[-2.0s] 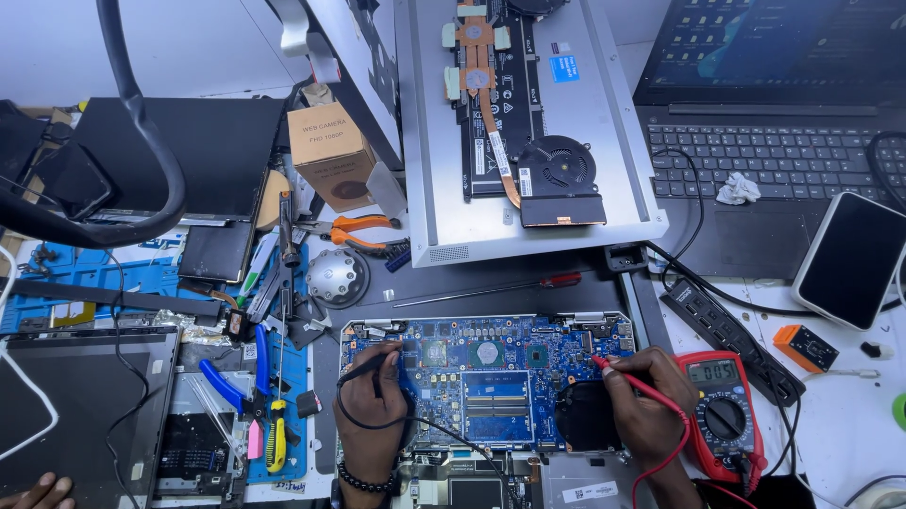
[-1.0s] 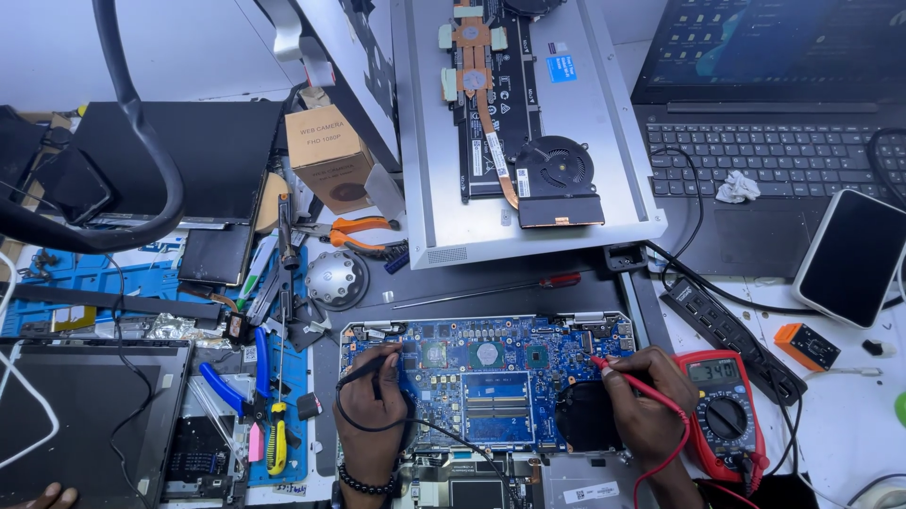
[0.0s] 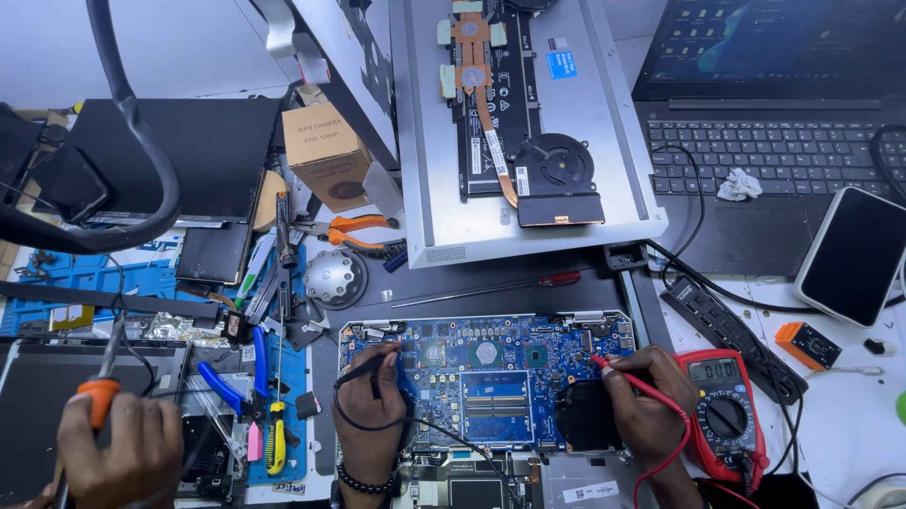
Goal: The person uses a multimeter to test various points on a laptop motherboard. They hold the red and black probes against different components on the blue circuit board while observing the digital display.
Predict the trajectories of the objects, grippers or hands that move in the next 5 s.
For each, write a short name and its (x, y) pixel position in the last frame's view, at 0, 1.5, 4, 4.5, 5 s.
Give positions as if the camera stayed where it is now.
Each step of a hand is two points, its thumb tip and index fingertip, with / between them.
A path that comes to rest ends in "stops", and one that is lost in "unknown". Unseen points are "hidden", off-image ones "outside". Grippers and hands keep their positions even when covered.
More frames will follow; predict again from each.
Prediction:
red multimeter probe: (627, 378) (630, 381) (642, 376) (640, 376) (655, 381)
right hand: (608, 361)/(613, 366) (613, 369)/(619, 374) (622, 362)/(627, 369) (619, 363)/(627, 369) (639, 369)/(649, 372)

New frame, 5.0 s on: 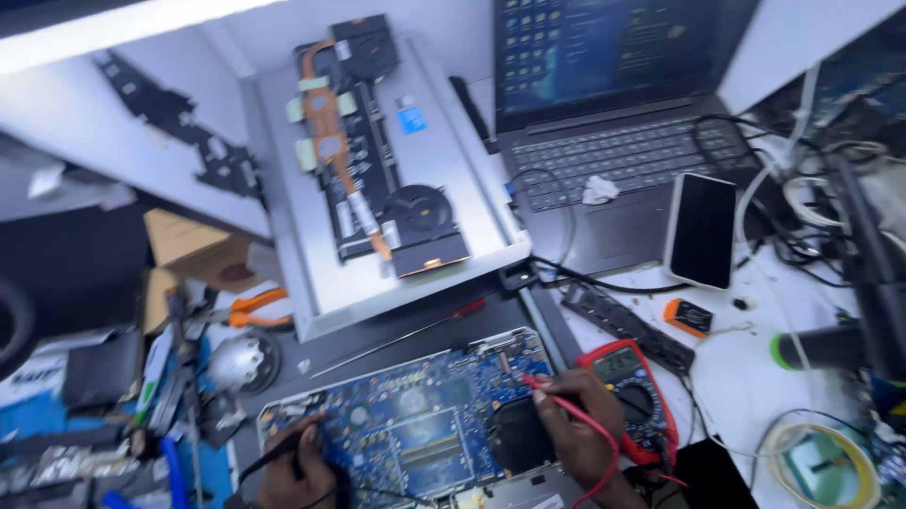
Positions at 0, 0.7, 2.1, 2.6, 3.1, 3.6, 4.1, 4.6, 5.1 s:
red multimeter probe: (555, 399) (573, 405) (544, 380) stops
right hand: (539, 391)/(548, 392) (563, 402)/(569, 392) (541, 375)/(533, 376) stops

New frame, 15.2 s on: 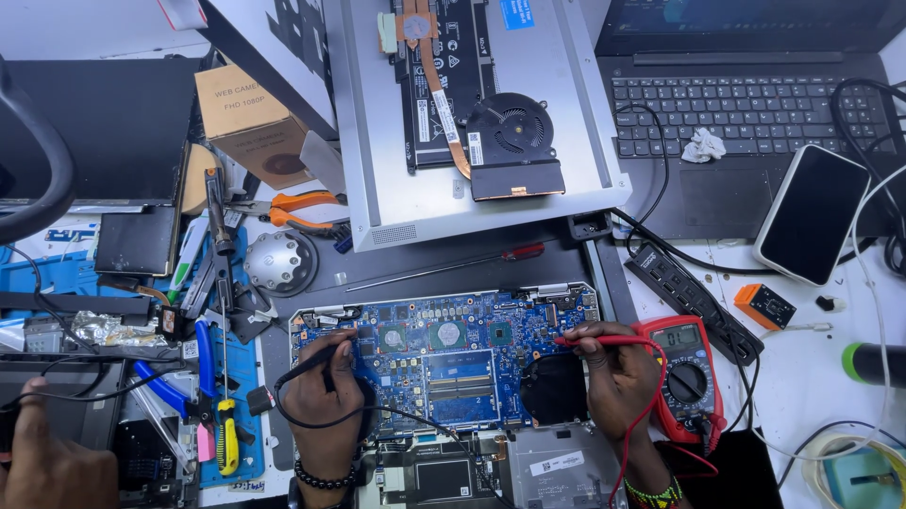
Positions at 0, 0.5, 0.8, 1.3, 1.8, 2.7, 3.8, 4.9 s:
red multimeter probe: (597, 339) (597, 340) (595, 340) (596, 340) (596, 339) (595, 340) (594, 347) (584, 360)
right hand: (587, 336)/(581, 335) (587, 336)/(580, 335) (589, 336)/(582, 335) (588, 336)/(582, 335) (589, 336)/(581, 335) (587, 337)/(580, 336) (578, 345)/(580, 333) (565, 351)/(567, 348)

